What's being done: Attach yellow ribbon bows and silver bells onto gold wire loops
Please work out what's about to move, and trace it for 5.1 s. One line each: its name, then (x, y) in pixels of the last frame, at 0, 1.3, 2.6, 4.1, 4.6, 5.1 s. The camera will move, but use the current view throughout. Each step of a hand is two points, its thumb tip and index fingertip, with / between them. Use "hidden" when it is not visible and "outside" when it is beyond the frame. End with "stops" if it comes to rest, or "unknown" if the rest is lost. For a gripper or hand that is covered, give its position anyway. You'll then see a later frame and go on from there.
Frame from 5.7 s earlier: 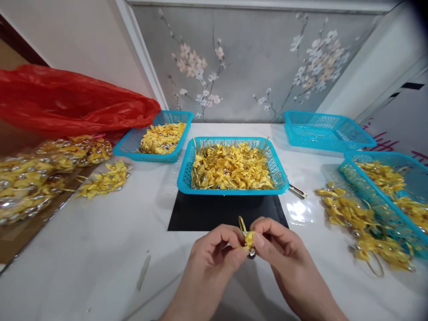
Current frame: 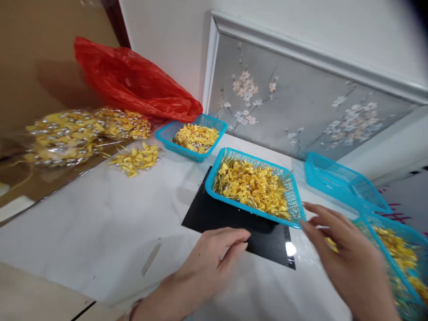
yellow bow with silver bell on gold loop: hidden (244, 247) (247, 264) (243, 285) (247, 283) (254, 284)
left hand: (245, 243)/(256, 240) (237, 236)/(236, 244) (249, 254)/(242, 273) (253, 266)/(245, 288) (252, 264)/(248, 269) (244, 254)/(253, 260)
right hand: (300, 223)/(296, 212) (265, 259)/(265, 248) (254, 261)/(257, 247) (253, 272)/(248, 295) (259, 278)/(256, 299) (266, 267)/(259, 292)

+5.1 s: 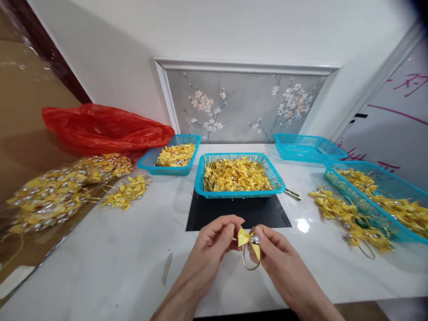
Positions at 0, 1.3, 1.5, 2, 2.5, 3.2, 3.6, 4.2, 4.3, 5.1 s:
yellow bow with silver bell on gold loop: hidden hidden hidden hidden (243, 225) (238, 241) (241, 243) (241, 255) (242, 257) (243, 261)
left hand: (235, 224)/(244, 226) (97, 210)/(92, 207) (113, 207)/(111, 207) (152, 223)/(152, 221) (238, 240)/(235, 220) (232, 234)/(234, 251) (250, 260)/(249, 251) (239, 250)/(242, 268) (241, 254)/(243, 275) (237, 251)/(235, 273)
right hand: (255, 228)/(258, 250) (253, 243)/(249, 254) (260, 233)/(252, 241) (260, 177)/(258, 182) (253, 200)/(253, 211) (247, 242)/(246, 248) (250, 241)/(254, 262) (244, 246)/(245, 262) (243, 248)/(247, 267) (246, 249)/(248, 269)

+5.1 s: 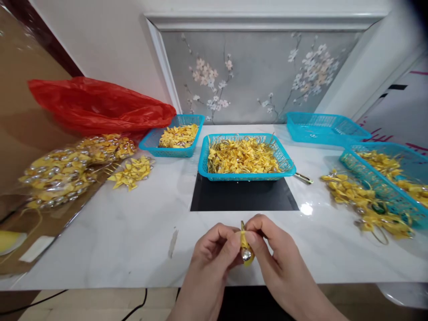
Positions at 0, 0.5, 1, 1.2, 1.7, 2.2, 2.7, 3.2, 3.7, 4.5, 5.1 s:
yellow bow with silver bell on gold loop: (245, 245) (241, 233) (240, 236) (239, 234) (236, 242) (181, 220) (137, 202) (101, 187) stops
yellow bow with silver bell on gold loop: hidden hidden hidden hidden hidden hidden hidden hidden (255, 155) (253, 228) (247, 230)
left hand: (239, 232)/(236, 253) (237, 230)/(239, 243) (238, 233)/(230, 239) (231, 229)/(224, 239) (230, 240)/(228, 237) (97, 196)/(95, 196) (114, 187)/(113, 193) (182, 220)/(186, 221) (221, 230)/(227, 239) (251, 223)/(256, 229) (245, 220)/(247, 238)
right hand: (248, 231)/(250, 249) (250, 242)/(247, 250) (250, 238)/(250, 248) (252, 229)/(249, 231) (238, 244)/(240, 251) unknown

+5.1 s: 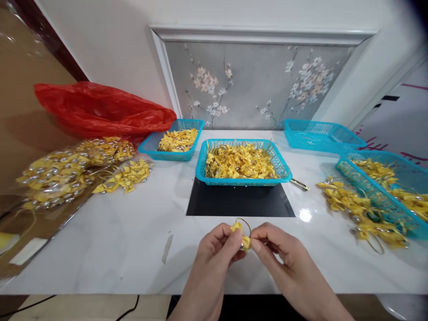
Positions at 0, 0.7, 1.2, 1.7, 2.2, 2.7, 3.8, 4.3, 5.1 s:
yellow bow with silver bell on gold loop: (242, 236) (243, 246) (249, 245) (246, 249) (246, 250) (248, 246) (244, 259) (246, 258) (242, 261)
left hand: (240, 227)/(242, 245) (243, 241)/(240, 257) (243, 244)/(237, 259) (242, 250)/(247, 255) (248, 247)/(245, 265) (254, 262)/(253, 266) (244, 259)/(248, 264) (241, 256)/(241, 265) (239, 245)/(233, 264)
right hand: (251, 244)/(251, 254) (247, 240)/(246, 253) (253, 232)/(250, 250) (249, 241)/(244, 254) (250, 239)/(247, 254) (250, 230)/(248, 244) (242, 239)/(245, 256) (241, 233)/(245, 253) (237, 236)/(242, 256)

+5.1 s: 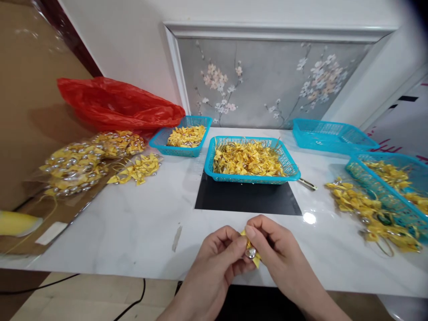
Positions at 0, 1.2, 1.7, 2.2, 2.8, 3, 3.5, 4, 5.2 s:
yellow bow with silver bell on gold loop: (251, 250) (239, 242) (238, 252) (233, 242) (232, 243) (236, 254) (238, 249) (239, 241) (227, 236)
left hand: (248, 235)/(242, 252) (231, 232)/(235, 254) (241, 242)/(234, 263) (235, 232)/(229, 248) (232, 233)/(227, 249) (237, 246)/(233, 249) (238, 233)/(233, 257) (237, 244)/(233, 241) (219, 237)/(220, 237)
right hand: (246, 227)/(250, 246) (240, 232)/(242, 251) (238, 237)/(247, 259) (245, 243)/(246, 264) (233, 249)/(242, 269) (242, 251)/(251, 272) (243, 244)/(245, 268) (244, 240)/(244, 264) (219, 243)/(225, 267)

